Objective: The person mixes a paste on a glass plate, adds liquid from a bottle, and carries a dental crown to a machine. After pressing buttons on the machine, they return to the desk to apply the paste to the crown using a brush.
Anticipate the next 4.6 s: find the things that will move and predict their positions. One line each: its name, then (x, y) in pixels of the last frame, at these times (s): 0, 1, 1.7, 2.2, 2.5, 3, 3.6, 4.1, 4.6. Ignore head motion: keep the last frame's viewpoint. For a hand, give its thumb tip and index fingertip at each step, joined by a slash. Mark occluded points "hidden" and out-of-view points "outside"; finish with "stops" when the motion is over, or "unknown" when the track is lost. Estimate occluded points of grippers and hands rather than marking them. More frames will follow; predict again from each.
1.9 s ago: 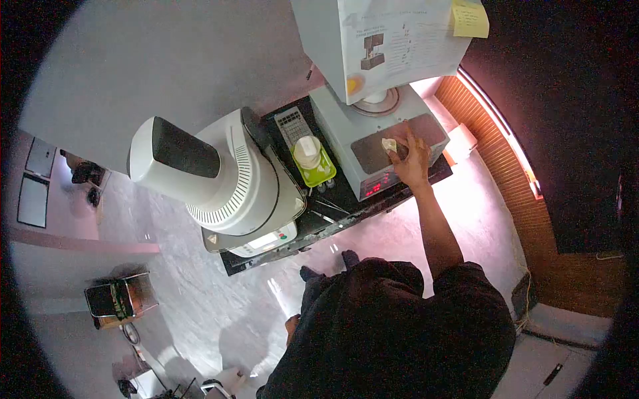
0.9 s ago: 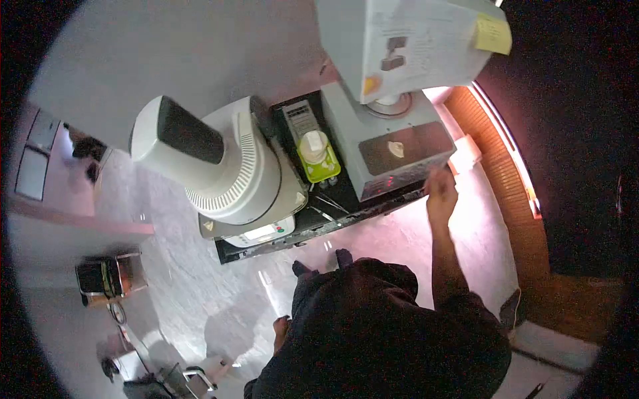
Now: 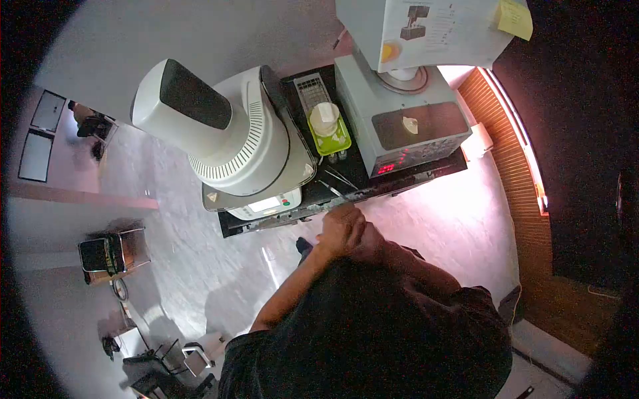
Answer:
left hand: (362, 221)/(358, 218) (288, 311)/(285, 313) (288, 281)/(290, 281) (295, 280)/(295, 279) (297, 279)/(298, 279) (295, 293)/(295, 295) (261, 301)/(265, 301) (247, 321)/(248, 322) (238, 283)/(241, 282)
right hand: (334, 244)/(338, 225) (376, 172)/(371, 176) (405, 146)/(414, 129) (417, 153)/(420, 141) (370, 203)/(368, 197) (328, 244)/(327, 236) (250, 277)/(248, 269) (208, 287)/(208, 282) (239, 244)/(249, 245)

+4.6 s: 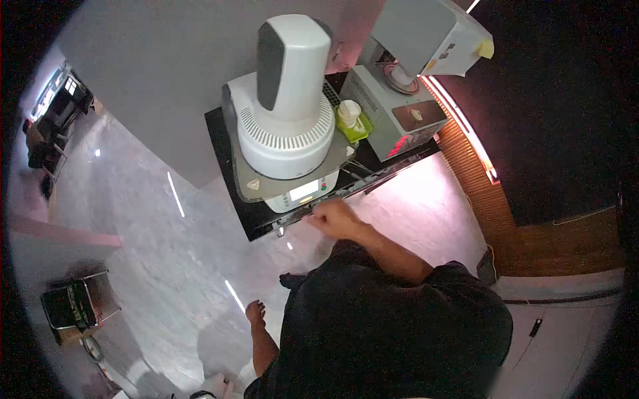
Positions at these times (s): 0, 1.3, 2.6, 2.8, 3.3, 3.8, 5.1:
left hand: (255, 300)/(257, 298) (337, 248)/(334, 248) (342, 258)/(341, 260) stops
right hand: (310, 220)/(319, 221) (423, 117)/(422, 110) (422, 114)/(422, 104) (422, 114)/(423, 101) (425, 112)/(428, 99) (426, 112)/(426, 102) (429, 109)/(428, 105)

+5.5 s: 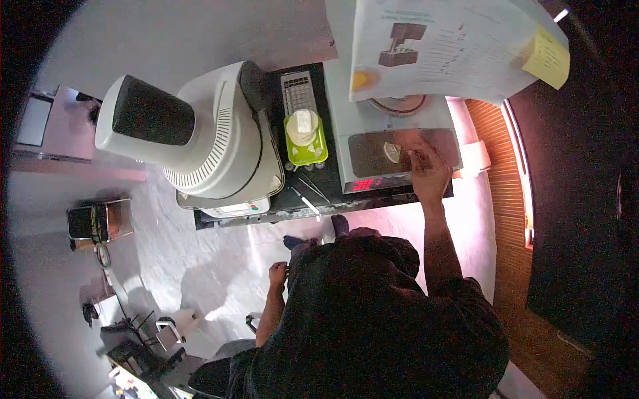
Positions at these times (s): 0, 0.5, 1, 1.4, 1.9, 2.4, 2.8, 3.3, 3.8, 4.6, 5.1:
small dental crown: hidden hidden (346, 210) (332, 222) (335, 219) (331, 218) (329, 219) (328, 218) (325, 218) (326, 219) hidden
left hand: (285, 262)/(286, 261) (303, 240)/(305, 241) (338, 221)/(341, 217) (331, 222)/(332, 217) (330, 221)/(329, 216) (329, 220)/(329, 213) (328, 220)/(326, 213) stops
right hand: (412, 153)/(414, 142) (412, 153)/(419, 140) (348, 212)/(349, 189) (336, 225)/(331, 194) (350, 211)/(347, 191) (391, 157)/(403, 145) (393, 155)/(401, 143) (399, 147)/(394, 140) (399, 148)/(396, 142) (400, 148)/(403, 143) (402, 150)/(404, 146)

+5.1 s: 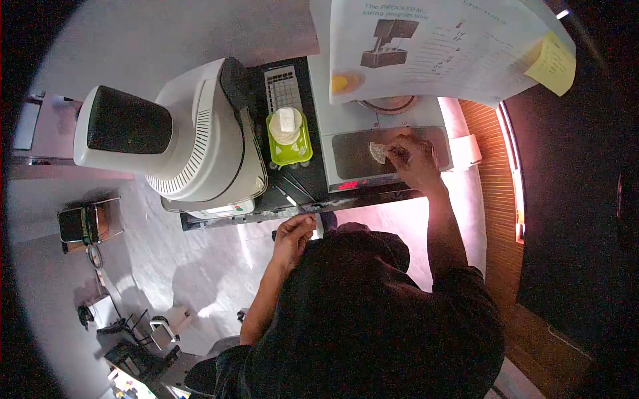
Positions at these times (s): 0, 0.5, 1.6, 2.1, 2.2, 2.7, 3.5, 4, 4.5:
right hand: (389, 151)/(391, 147) (389, 150)/(392, 146) (390, 153)/(391, 147) (388, 153)/(390, 147) (389, 154)/(390, 148) (390, 158)/(390, 147) (379, 160)/(389, 143) stops

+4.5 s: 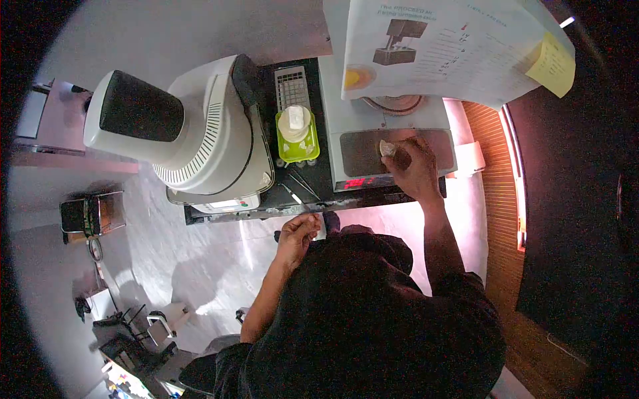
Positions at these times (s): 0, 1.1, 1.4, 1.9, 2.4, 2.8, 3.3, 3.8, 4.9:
small cream wedge-shaped firing tray: (386, 148) (314, 207) (272, 225) (180, 256) (129, 275) (98, 274) (86, 288) (81, 301) (107, 363)
left hand: (311, 220)/(314, 218) (298, 224)/(304, 222) (271, 234)/(277, 232) (185, 262)/(193, 258) (145, 287)/(151, 283) (118, 292)/(120, 289) (105, 301)/(107, 297) (85, 309)/(87, 306) (113, 371)/(114, 369)
right hand: (387, 157)/(396, 143) (318, 216)/(316, 195) (277, 232)/(269, 214) (184, 263)/(174, 249) (129, 278)/(124, 269) (99, 277)/(96, 272) (86, 289)/(84, 288) (81, 302)/(79, 301) (106, 362)/(106, 363)

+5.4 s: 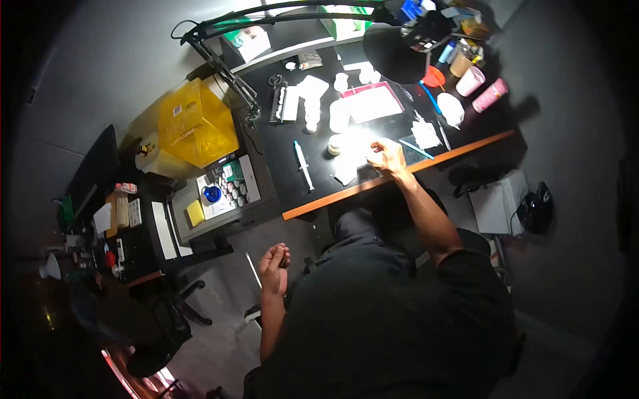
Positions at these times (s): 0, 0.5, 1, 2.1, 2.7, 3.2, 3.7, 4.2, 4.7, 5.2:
small cream wedge-shaped firing tray: (371, 156) (355, 136) stops
metal forceps: hidden hidden hidden (420, 117) (420, 111) (426, 107) (407, 105) (408, 112) (406, 116) (405, 117)
left hand: (279, 247)/(282, 244) (313, 169)/(314, 167) (355, 170)/(353, 167) (335, 168)/(331, 166) (334, 170)/(330, 168) (345, 171)/(342, 170) (399, 110)/(395, 100) (394, 115)/(389, 106) (397, 120)/(391, 111) (398, 118)/(392, 110)
right hand: (365, 155)/(370, 147) (357, 138)/(357, 130) (397, 115)/(396, 113) (429, 123)/(425, 118) (425, 118)/(423, 117) (428, 107)/(431, 109) (413, 108)/(413, 108) (410, 115)/(412, 114) (407, 118)/(409, 118) (405, 119)/(408, 119)

